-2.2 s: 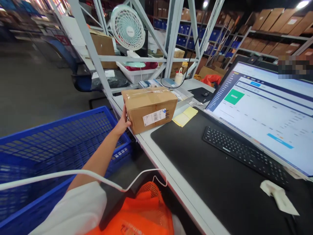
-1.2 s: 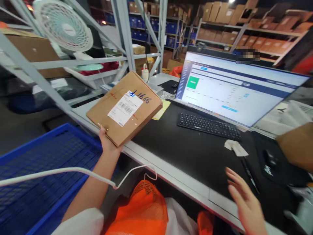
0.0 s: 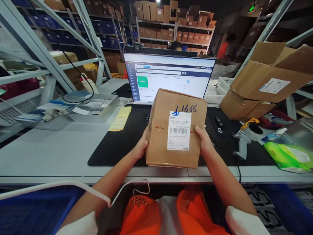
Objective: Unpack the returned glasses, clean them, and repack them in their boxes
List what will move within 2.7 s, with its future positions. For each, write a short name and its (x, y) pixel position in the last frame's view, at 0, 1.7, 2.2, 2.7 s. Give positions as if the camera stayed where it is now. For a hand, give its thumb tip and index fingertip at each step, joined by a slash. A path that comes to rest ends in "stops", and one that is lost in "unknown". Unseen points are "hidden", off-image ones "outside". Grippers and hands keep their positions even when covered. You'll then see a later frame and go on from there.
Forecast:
taped cardboard box with shipping label: (176, 129) (145, 128) stops
grey handheld barcode scanner: (243, 143) (226, 148) (216, 142) (238, 140)
left hand: (145, 139)/(153, 123) (130, 128)/(121, 114) stops
right hand: (195, 125)/(192, 118) (210, 156)/(212, 147) (205, 150)/(207, 142) (234, 138)/(240, 142)

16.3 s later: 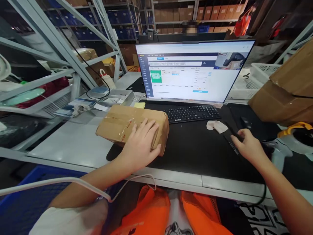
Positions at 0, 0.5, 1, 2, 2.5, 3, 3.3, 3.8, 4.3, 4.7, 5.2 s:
taped cardboard box with shipping label: (133, 129) (137, 129) (138, 129) (126, 143) (81, 159) (122, 140) (139, 132) (134, 130) (136, 132) (135, 136) (116, 148)
black utility knife: (234, 133) (177, 138) (168, 138) (152, 105) (129, 114) (163, 153) (172, 145) (169, 136) (182, 109) (153, 114) (72, 144)
left hand: (158, 143)/(158, 126) (149, 141)/(154, 130) (154, 141)/(156, 134) (115, 154)/(121, 148) unknown
right hand: (231, 137)/(234, 134) (184, 142)/(177, 133) (176, 141)/(170, 133) (155, 107)/(153, 111) (133, 120)/(134, 124) (169, 153)/(167, 149) (182, 147)/(178, 142) (178, 139)/(175, 134) (188, 115)/(187, 114) (169, 116)/(165, 118) (131, 138)/(124, 133)

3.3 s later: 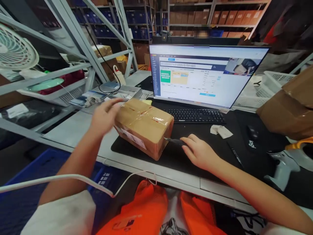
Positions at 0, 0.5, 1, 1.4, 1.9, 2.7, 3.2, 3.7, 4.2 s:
taped cardboard box with shipping label: (144, 127) (141, 124) (142, 127) (141, 130) (123, 138) (119, 142) (133, 139) (138, 138) (135, 139)
black utility knife: (175, 142) (173, 133) (188, 110) (164, 110) (100, 128) (95, 135) (172, 130) (240, 143) (257, 153)
left hand: (121, 107)/(124, 105) (159, 139)/(157, 132) (140, 139)/(136, 126) (120, 126)/(112, 114) (124, 150)/(116, 143) (122, 154)/(116, 148) (123, 154)/(115, 149) (143, 124)/(148, 117) (163, 124)/(169, 116)
right hand: (183, 147)/(180, 141) (180, 139)/(178, 133) (193, 116)/(191, 116) (174, 115)/(170, 117) (137, 132)/(131, 126) (139, 143)/(127, 129) (201, 141)/(186, 128) (244, 141)/(241, 141) (167, 130)/(165, 121)

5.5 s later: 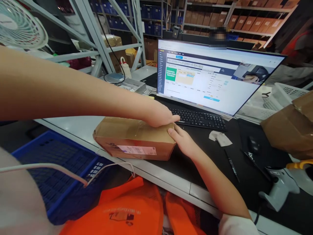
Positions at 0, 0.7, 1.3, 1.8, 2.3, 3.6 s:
taped cardboard box with shipping label: (136, 138) (137, 137) (140, 132) (135, 135) (133, 132) (124, 132)
left hand: (163, 123)/(173, 123) (156, 124)/(174, 116) (162, 101)/(163, 108) unknown
right hand: (168, 128)/(165, 120) (168, 130)/(167, 118) (170, 130)/(168, 119) (167, 138)/(166, 123) (166, 140)/(167, 134) (150, 192)/(145, 158)

